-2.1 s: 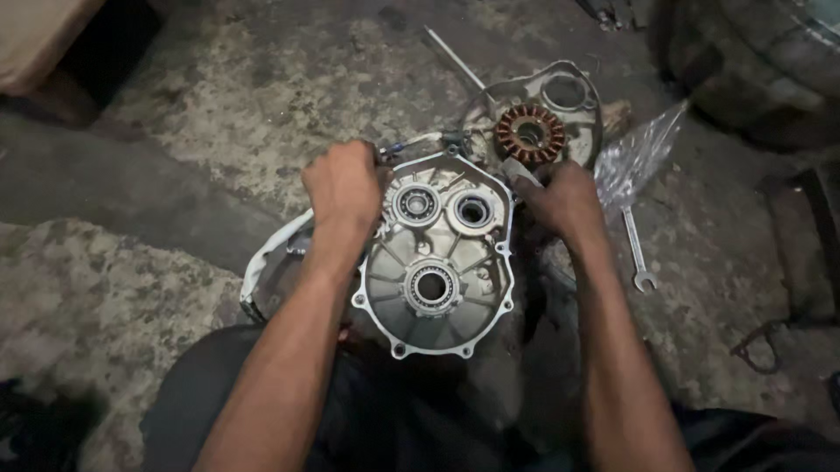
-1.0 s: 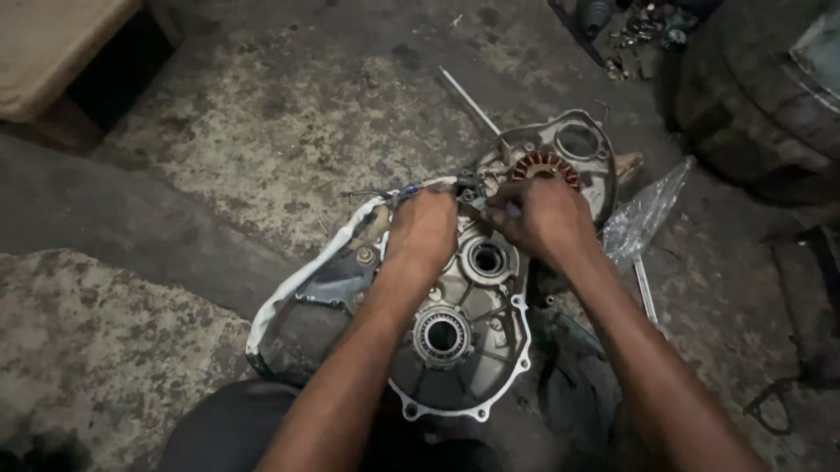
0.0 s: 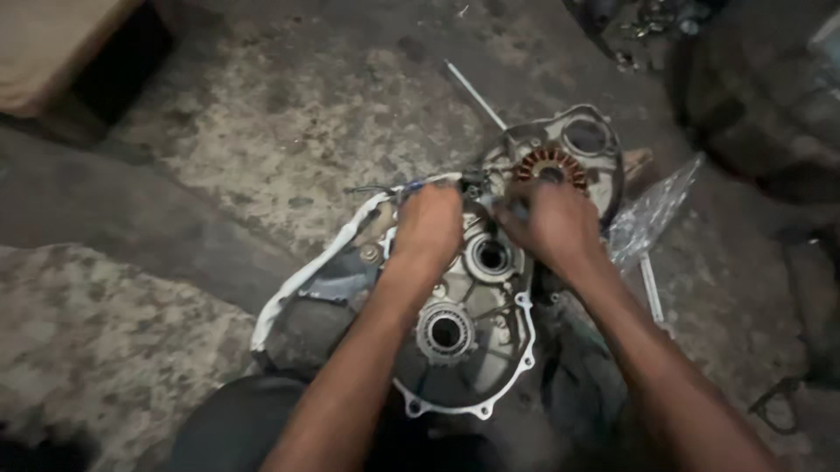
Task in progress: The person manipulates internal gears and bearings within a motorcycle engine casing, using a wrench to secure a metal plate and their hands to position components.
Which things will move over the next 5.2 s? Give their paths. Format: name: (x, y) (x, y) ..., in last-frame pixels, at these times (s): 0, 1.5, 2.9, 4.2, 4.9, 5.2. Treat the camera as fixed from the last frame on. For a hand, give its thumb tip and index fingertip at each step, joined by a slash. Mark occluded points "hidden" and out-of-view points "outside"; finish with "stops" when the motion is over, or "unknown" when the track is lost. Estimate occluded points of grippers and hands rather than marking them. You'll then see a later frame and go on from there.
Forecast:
flat metal plate: (501, 208) (497, 204) (495, 207) (534, 210) (522, 224) (528, 218)
open-ended steel wrench: (651, 288) (651, 288) (651, 288) hidden (643, 268) (645, 275)
left hand: (442, 217)/(446, 211) (438, 219)/(434, 207) (432, 219)/(456, 199) (498, 224)/(510, 202) (499, 234)/(516, 220) (506, 230)/(512, 220)
right hand: (499, 207)/(506, 195) (494, 209)/(502, 193) (493, 215)/(497, 202) (564, 175)/(572, 168) (621, 285)/(635, 307) (658, 287)/(657, 301)

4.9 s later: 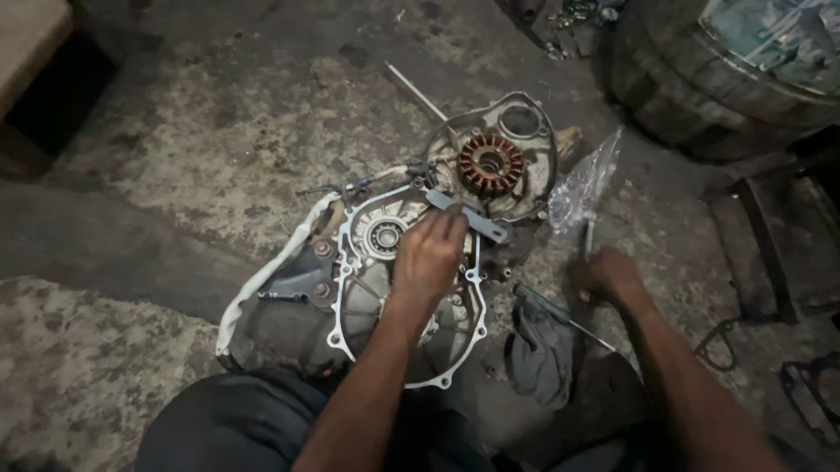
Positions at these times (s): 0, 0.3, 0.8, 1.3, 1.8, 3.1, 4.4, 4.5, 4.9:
flat metal plate: (469, 216) (471, 209) (464, 206) (467, 203) (463, 202) (463, 188) (463, 206) stops
open-ended steel wrench: (589, 246) (588, 252) (509, 207) (504, 212) (499, 217) hidden (556, 208) (536, 204) (562, 190)
left hand: (449, 227)/(462, 213) (453, 223)/(457, 213) (445, 220)/(453, 202) (449, 216)/(452, 192) (450, 218)/(453, 193) (441, 211)/(446, 184) (453, 223)/(451, 197) (451, 222)/(449, 195) (445, 219)/(448, 195)
right hand: (572, 265)/(587, 284) (600, 261)/(601, 274) (512, 245)/(525, 206) (508, 242)/(512, 201) (512, 240)/(537, 204) (548, 246)/(565, 226) (534, 221)/(523, 229) (523, 220)/(511, 232) (550, 218)/(544, 225)

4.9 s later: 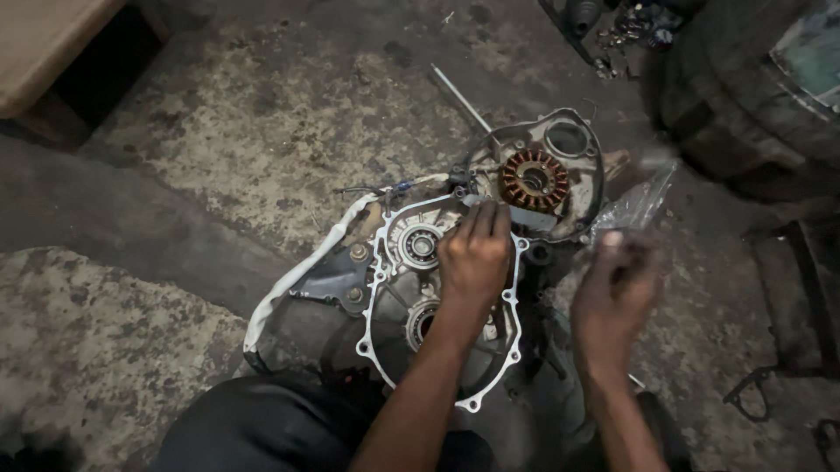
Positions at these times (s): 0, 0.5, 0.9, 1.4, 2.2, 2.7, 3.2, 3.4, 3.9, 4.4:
open-ended steel wrench: (630, 216) (556, 242) (601, 234) (661, 222) (625, 294) stops
left hand: (493, 230)/(500, 206) (486, 228)/(493, 201) (487, 225)/(496, 208) (508, 239)/(519, 214) (503, 237)/(520, 225) (450, 188)/(459, 176) (459, 189)/(465, 183) stops
right hand: (612, 244)/(601, 250) (584, 272)/(598, 253) (585, 278)/(610, 252) (636, 256)/(645, 238) (532, 225)/(527, 205) (499, 215)/(503, 198) (493, 216)/(494, 197) stops

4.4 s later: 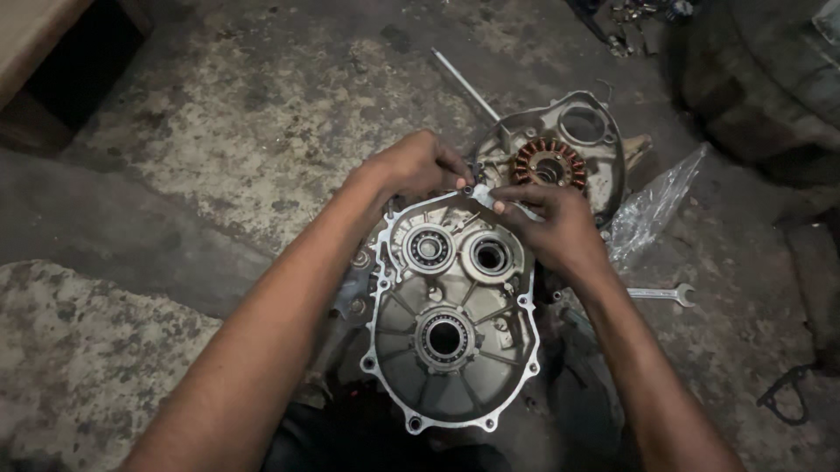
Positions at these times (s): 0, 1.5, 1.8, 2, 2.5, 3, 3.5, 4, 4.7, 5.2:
flat metal plate: (509, 206) (472, 178) (469, 179) (465, 178) (466, 173) (395, 86) (398, 85) (470, 105) (506, 203) (517, 199)
left hand: (463, 186)/(470, 178) (452, 174)/(446, 178) (452, 180)/(448, 181) (453, 176)/(447, 178) (435, 179)/(440, 182) (379, 125)/(383, 124) (378, 116)/(375, 117) (458, 144)/(465, 141) (445, 189)/(451, 187) (441, 193)/(447, 190)
right hand: (496, 213)/(496, 193) (476, 187)/(458, 168) (480, 182)/(463, 171) (481, 183)/(466, 165) (483, 164)/(473, 143) (474, 190)/(475, 172) (472, 180)/(480, 175) (507, 168)/(498, 139) (499, 214)/(498, 199) (503, 214)/(502, 193)

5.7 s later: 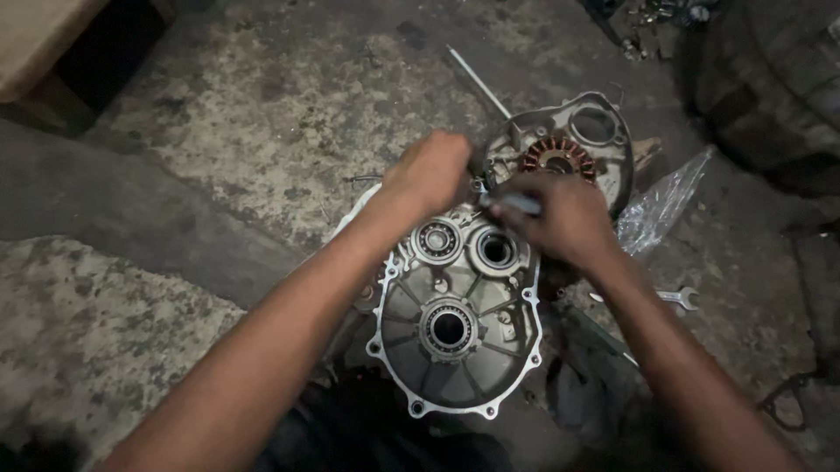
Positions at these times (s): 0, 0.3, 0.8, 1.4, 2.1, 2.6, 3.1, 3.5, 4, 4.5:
flat metal plate: (517, 203) (516, 202) (502, 207) (504, 206) (508, 204) (506, 207) (508, 208) (507, 206) (503, 201) (496, 209)
left hand: (457, 185)/(462, 176) (447, 171)/(455, 168) (481, 203)/(485, 210) (475, 198)/(481, 203) (478, 197)/(487, 201) (474, 201)/(484, 204) (479, 198)/(489, 207) stops

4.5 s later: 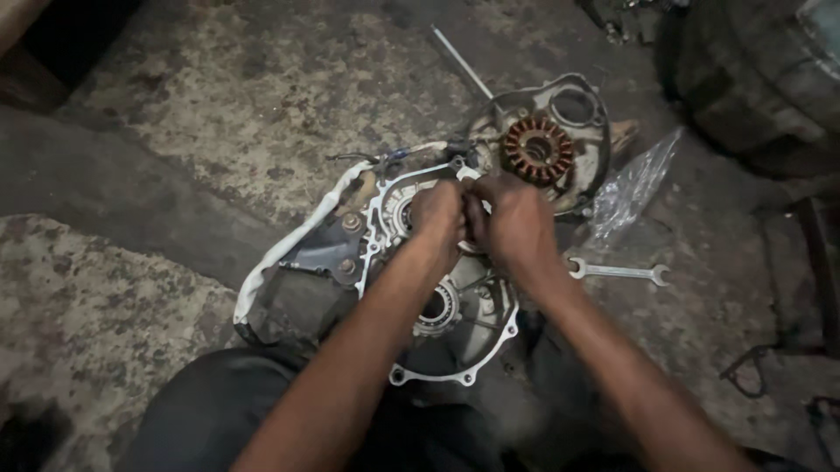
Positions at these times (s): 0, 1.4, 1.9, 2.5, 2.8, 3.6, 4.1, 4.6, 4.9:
aluminium engine casing with bearings: (437, 275) (437, 275) (437, 275) (437, 275) (437, 275) (437, 275) (433, 276) (440, 280) (461, 256)
flat metal plate: (476, 187) (482, 187) (479, 186) (476, 180) (478, 179) (463, 184) (519, 201) (523, 200) (499, 161)
engine cover with copper stator: (541, 143) (541, 143) (541, 143) (541, 143) (541, 143) (541, 143) (541, 143) (541, 143) (468, 89)
left hand: (461, 185)/(467, 191) (464, 182)/(469, 199) (463, 185)/(470, 194) (466, 187)/(474, 192) (466, 189)/(470, 195) (459, 198)/(463, 199) (386, 119)/(401, 146) (352, 115)/(390, 153) (315, 139)/(358, 177)
right hand: (473, 200)/(469, 183) (474, 194)/(485, 171) (470, 191)/(485, 172) (470, 190)/(482, 172) (469, 187)/(485, 179) (460, 197)/(472, 172) (479, 231)/(542, 207) (509, 236)/(538, 204) (504, 184)/(503, 140)

